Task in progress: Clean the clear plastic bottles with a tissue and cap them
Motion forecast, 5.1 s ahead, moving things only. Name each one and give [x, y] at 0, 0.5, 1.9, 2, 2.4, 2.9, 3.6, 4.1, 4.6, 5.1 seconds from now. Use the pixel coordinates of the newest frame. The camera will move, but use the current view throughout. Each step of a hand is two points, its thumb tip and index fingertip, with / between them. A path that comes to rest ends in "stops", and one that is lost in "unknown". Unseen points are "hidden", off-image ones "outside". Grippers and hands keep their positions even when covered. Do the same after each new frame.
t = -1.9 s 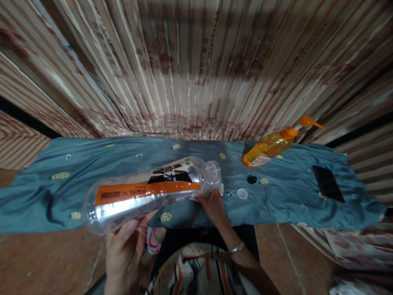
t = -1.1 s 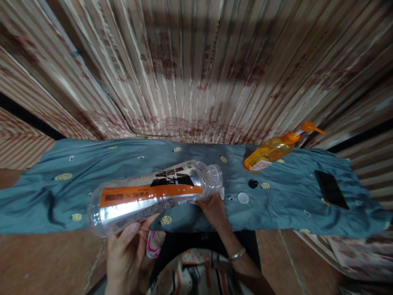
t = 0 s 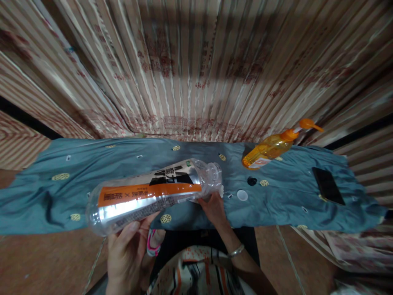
left hand: [142, 214]/[121, 190] [142, 215]/[124, 195] [143, 213]/[127, 193] [143, 214]/[124, 194] [142, 216]/[122, 191] [149, 212]/[120, 188] [146, 209]/[122, 186] [147, 208]/[123, 186] [147, 209]/[121, 185] [146, 208]/[123, 183]

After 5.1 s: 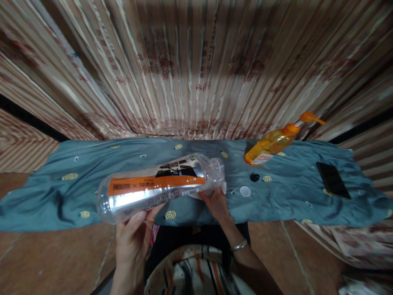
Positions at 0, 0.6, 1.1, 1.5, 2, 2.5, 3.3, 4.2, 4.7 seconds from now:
left hand: [152, 202]/[129, 180] [151, 203]/[133, 185] [150, 203]/[134, 185] [150, 203]/[131, 183] [152, 202]/[131, 181] [152, 201]/[130, 180] [151, 200]/[129, 179] [149, 203]/[132, 186] [147, 205]/[135, 191]

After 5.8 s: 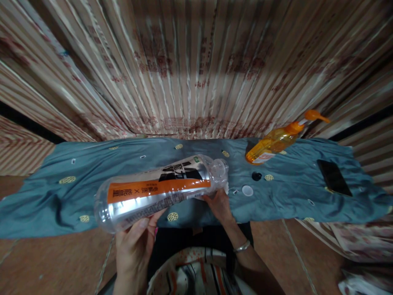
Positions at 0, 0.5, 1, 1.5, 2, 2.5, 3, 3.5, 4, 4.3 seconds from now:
left hand: [154, 209]/[123, 180] [156, 208]/[124, 179] [154, 208]/[129, 183] [153, 209]/[132, 187] [154, 210]/[126, 183] [154, 209]/[119, 182] [156, 208]/[125, 180] [155, 209]/[126, 180] [156, 208]/[125, 179] [149, 208]/[132, 193]

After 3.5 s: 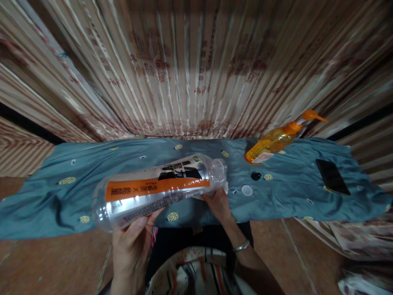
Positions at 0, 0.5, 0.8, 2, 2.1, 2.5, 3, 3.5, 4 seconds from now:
left hand: [155, 208]/[126, 180] [156, 207]/[125, 179] [149, 207]/[133, 193] [153, 208]/[122, 181] [153, 207]/[121, 180] [154, 207]/[122, 183] [156, 211]/[126, 186] [153, 210]/[131, 191] [156, 210]/[132, 191]

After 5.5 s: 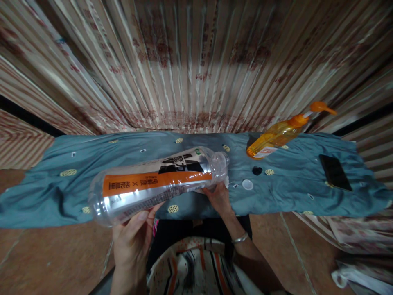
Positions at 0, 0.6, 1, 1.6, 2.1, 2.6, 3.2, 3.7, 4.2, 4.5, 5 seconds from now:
left hand: [157, 200]/[129, 180] [157, 200]/[129, 176] [155, 201]/[134, 184] [153, 204]/[129, 178] [154, 202]/[129, 179] [157, 203]/[126, 173] [158, 202]/[128, 177] [150, 201]/[133, 183] [152, 202]/[138, 189] [153, 201]/[138, 188] [155, 201]/[137, 184]

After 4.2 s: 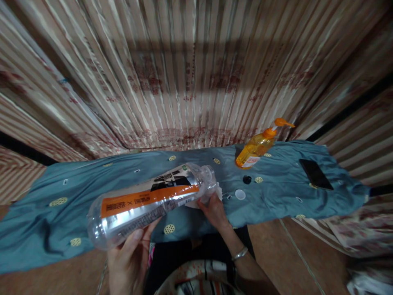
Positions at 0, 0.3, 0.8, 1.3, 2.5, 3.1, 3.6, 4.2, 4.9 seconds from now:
left hand: [147, 218]/[134, 209] [148, 217]/[133, 208] [150, 217]/[132, 203] [151, 220]/[128, 204] [150, 224]/[125, 203] [151, 221]/[115, 199] [148, 223]/[118, 201] [146, 221]/[123, 201] [148, 221]/[119, 200]

